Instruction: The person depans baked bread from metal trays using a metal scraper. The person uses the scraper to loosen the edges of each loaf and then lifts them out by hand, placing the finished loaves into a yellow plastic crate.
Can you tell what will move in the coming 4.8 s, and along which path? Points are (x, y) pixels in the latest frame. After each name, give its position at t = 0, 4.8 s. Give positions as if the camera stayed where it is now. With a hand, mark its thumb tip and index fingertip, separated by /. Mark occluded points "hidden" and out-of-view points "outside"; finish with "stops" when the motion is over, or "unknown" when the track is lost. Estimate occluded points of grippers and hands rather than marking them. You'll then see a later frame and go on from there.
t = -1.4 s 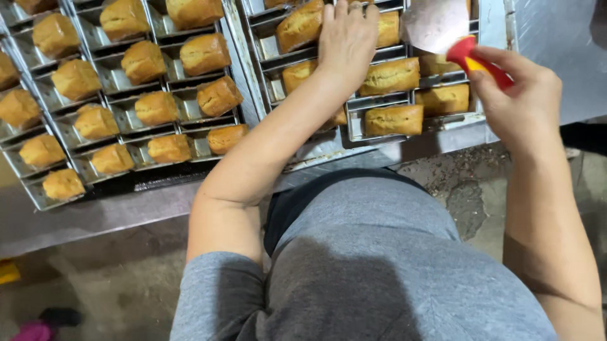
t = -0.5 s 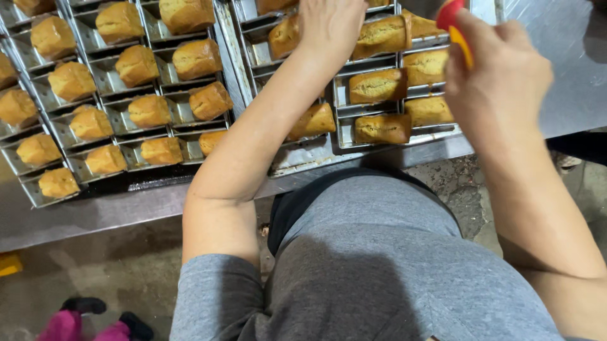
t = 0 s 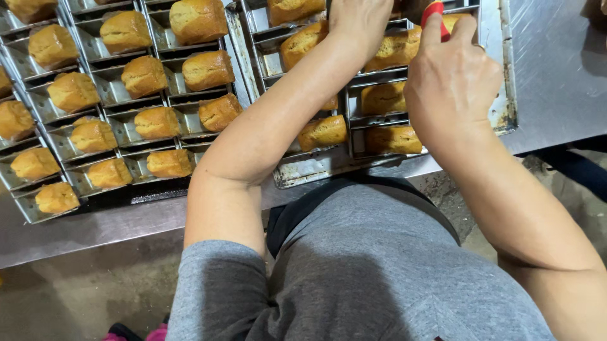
metal scraper with red and yellow handle: (432, 11) outside
right hand: (435, 59)/(444, 23) outside

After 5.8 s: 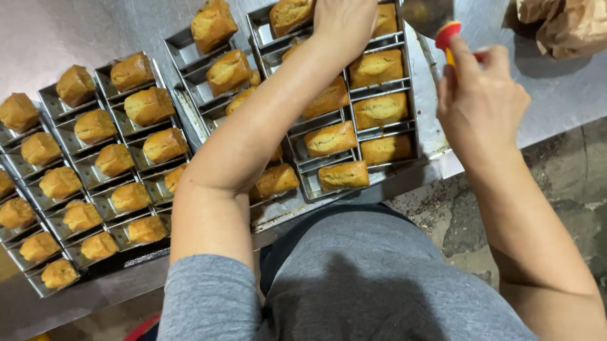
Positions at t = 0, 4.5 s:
metal scraper with red and yellow handle: (448, 33) (470, 97)
right hand: (445, 72)/(451, 40) (478, 129)/(480, 108)

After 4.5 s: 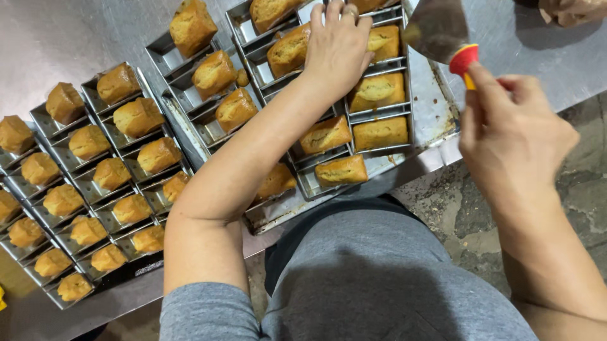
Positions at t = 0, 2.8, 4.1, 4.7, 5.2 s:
metal scraper with red and yellow handle: (463, 57) (438, 33) (439, 87) (394, 79) (442, 88)
small golden loaf: (381, 44) (381, 44) (362, 28) (342, 40) (342, 40)
small golden loaf: (377, 91) (377, 91) (377, 91) (377, 91) (355, 60)
right hand: (474, 94)/(475, 69) (484, 46)/(467, 35) (464, 126)/(462, 105) (406, 109)/(401, 83) (463, 117)/(465, 102)

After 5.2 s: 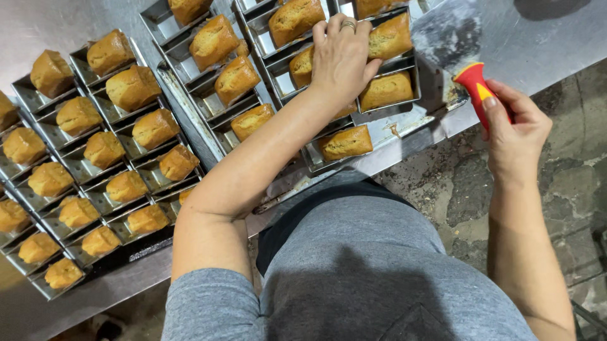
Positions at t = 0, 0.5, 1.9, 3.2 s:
metal scraper with red and yellow handle: (469, 73) (500, 89) (594, 77) (433, 59)
small golden loaf: (389, 38) (402, 35) (379, 75) hidden
left hand: (378, 63)/(366, 27) (389, 47)/(375, 15) (361, 121)/(342, 110) (381, 245)/(356, 246)
right hand: (489, 103)/(491, 88) (519, 132)/(524, 111) (593, 104)/(584, 94) (472, 39)/(466, 60)

